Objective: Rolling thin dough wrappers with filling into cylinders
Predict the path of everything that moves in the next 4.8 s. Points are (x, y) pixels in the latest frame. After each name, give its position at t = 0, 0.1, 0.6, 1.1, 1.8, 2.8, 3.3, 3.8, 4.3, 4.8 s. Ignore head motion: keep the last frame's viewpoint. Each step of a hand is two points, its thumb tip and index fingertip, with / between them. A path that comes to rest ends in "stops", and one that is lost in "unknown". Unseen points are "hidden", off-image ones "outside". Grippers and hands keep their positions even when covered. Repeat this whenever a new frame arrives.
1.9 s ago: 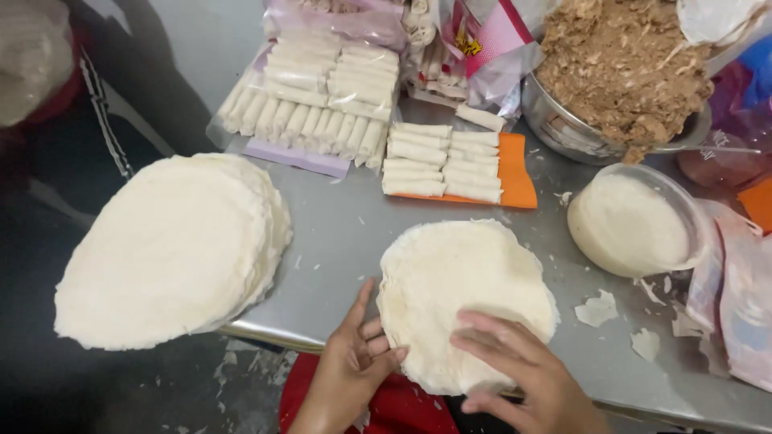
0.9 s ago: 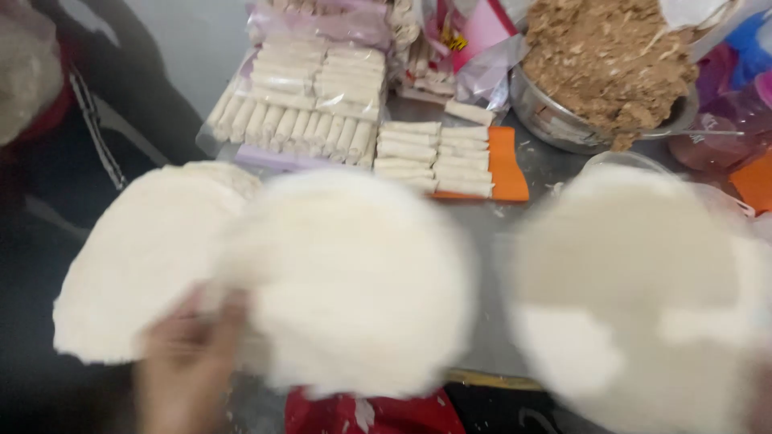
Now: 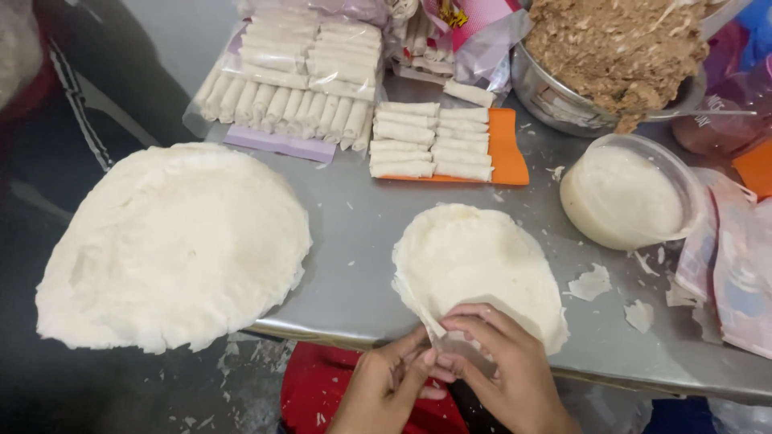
thin round dough wrapper: (479, 275) (477, 275) (459, 288) (462, 313) (502, 296) (461, 340) (481, 319) (475, 258) (456, 252) (456, 252)
left hand: (435, 354)/(441, 315) (438, 336)/(441, 304) (421, 328)/(432, 330) (426, 334)/(429, 318) unknown
right hand: (451, 349)/(440, 327) (440, 359)/(434, 324) (467, 318)/(455, 337) (475, 363)/(466, 311) (560, 329)/(595, 269) (505, 324)/(524, 333) (527, 327)/(502, 313) (646, 181)/(624, 188) (679, 184)/(671, 184) (435, 342)/(393, 308)

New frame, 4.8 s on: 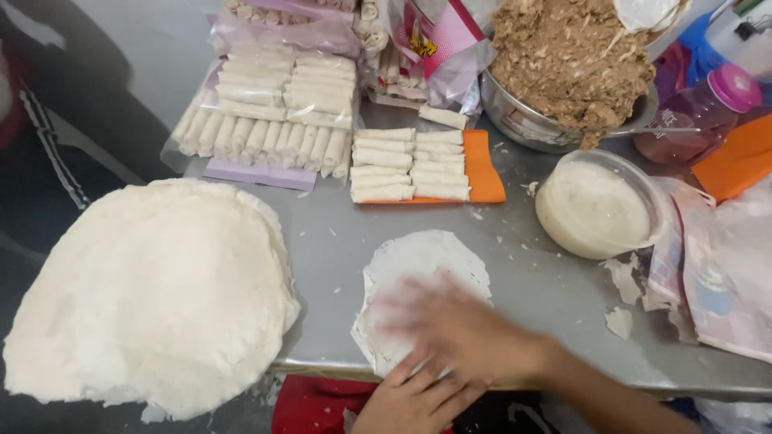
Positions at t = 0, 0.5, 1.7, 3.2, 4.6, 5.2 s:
metal fork: (654, 130) hidden (650, 117) (517, 324) hidden (634, 130)
left hand: (454, 401)/(484, 381) (563, 289)/(574, 266) (591, 143)/(581, 154) (427, 370)/(438, 356) (433, 359)/(430, 342) (439, 362)/(436, 345)
right hand: (421, 365)/(378, 333) (600, 124)/(599, 122) (686, 129)/(680, 119) (544, 313)/(563, 323) unknown

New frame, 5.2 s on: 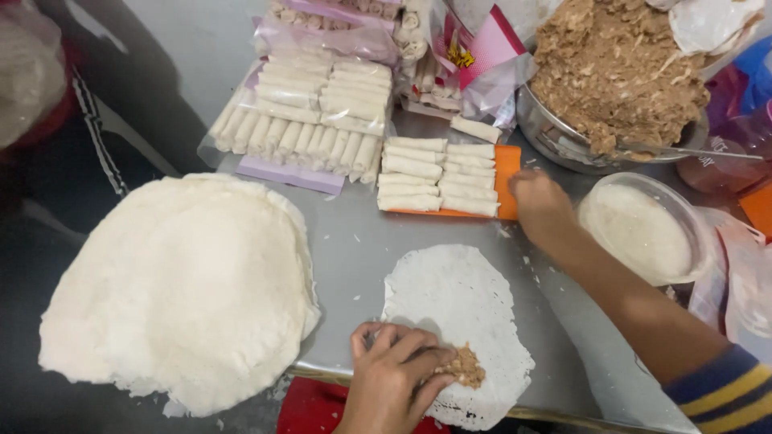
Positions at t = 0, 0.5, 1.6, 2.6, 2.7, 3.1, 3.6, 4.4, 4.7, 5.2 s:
thin round dough wrapper: (456, 325) (456, 325) (440, 297) (441, 295) (443, 288) (444, 282) (446, 277) (451, 256) (460, 245) (475, 263)
left hand: (457, 374)/(455, 356) (451, 385)/(452, 357) (417, 340)/(424, 329) (431, 329)/(435, 337) (437, 320)/(440, 313) (432, 311)/(433, 295) (437, 295)/(439, 290) (429, 267)/(430, 253) (427, 231)/(433, 235) (437, 299)/(440, 302)
right hand: (519, 185)/(511, 189) (551, 193)/(542, 195) (477, 348)/(460, 325) (454, 329)/(463, 326) (453, 321)/(456, 319) (450, 315)/(451, 304) (454, 294)/(459, 292) (462, 262)/(465, 257) (464, 237)/(464, 235) (536, 241)/(519, 233)

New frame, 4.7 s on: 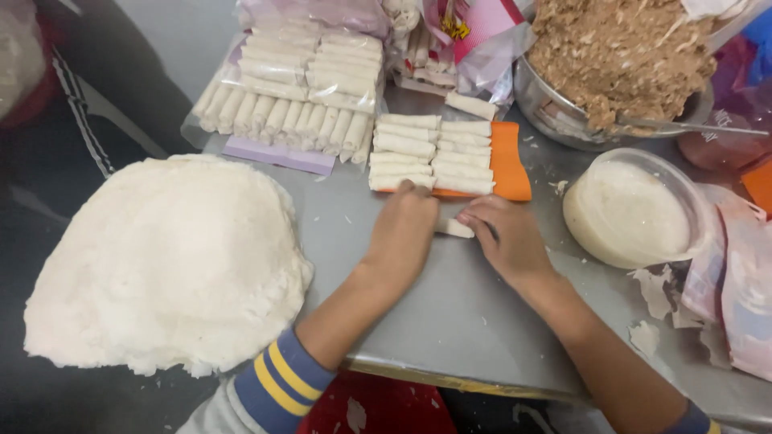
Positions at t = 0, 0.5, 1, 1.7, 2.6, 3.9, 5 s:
thin round dough wrapper: (455, 227) (469, 244) (487, 265) (449, 291) hidden hidden hidden
left hand: (421, 213)/(427, 217) (431, 282)/(434, 285) (543, 222)/(533, 206) (407, 180)/(440, 133) (421, 111)/(423, 111) (374, 65)/(412, 66) (179, 262)/(130, 222)
right hand: (459, 217)/(459, 216) (532, 220)/(515, 212) (578, 258)/(549, 249) (470, 296)/(455, 288) (419, 151)/(419, 144) (421, 159)/(422, 143) (488, 139)/(495, 123)

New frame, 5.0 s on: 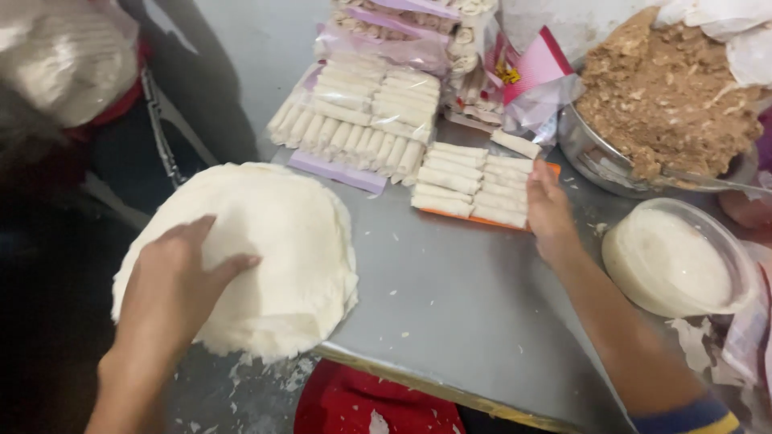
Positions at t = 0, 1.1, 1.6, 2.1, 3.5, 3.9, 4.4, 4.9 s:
thin round dough wrapper: (247, 253) (534, 323) (503, 372) (533, 353) (496, 296) (483, 323) stops
metal fork: (721, 183) (721, 183) (721, 183) (721, 183) (721, 183) (721, 183) (721, 183) (712, 156)
left hand: (250, 260)/(212, 220) (484, 331)/(481, 300) (461, 320)/(474, 326) (350, 254)/(351, 249) (509, 399)/(541, 374) outside/(540, 396) (507, 425)/(538, 397) (526, 421)/(537, 391)
right hand: (530, 178)/(536, 164) (488, 340)/(490, 332) (523, 351)/(522, 344) (573, 331)/(575, 340) (710, 227)/(668, 214) (567, 305)/(541, 275) (509, 280)/(490, 270) (732, 180)/(726, 179)

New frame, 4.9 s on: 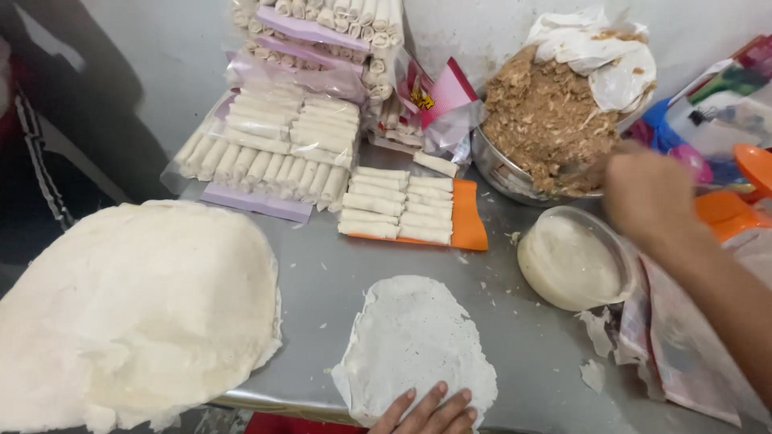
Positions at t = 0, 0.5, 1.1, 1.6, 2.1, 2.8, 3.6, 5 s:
thin round dough wrapper: (414, 350) (414, 350) (414, 350) (414, 350) (414, 350) (417, 325) (411, 339) (414, 309)
metal fork: (591, 169) (560, 171) (465, 363) (463, 380) (639, 186) (610, 199) stops
dollop of brown filling: hidden hidden (437, 384) (421, 395) (426, 387) hidden hidden hidden
left hand: outside/(470, 403) (468, 433)/(474, 404) (434, 395)/(441, 388) (436, 415)/(420, 367) (436, 405)/(426, 370) (396, 346)/(418, 316) (362, 384)/(361, 351) (399, 320)/(402, 319)
right hand: (606, 189)/(602, 188) (567, 174)/(568, 175) (473, 364)/(466, 360) (481, 368)/(480, 373) (589, 190)/(574, 198) (445, 335)/(438, 323) (474, 383)/(472, 369) (422, 321)/(421, 321)

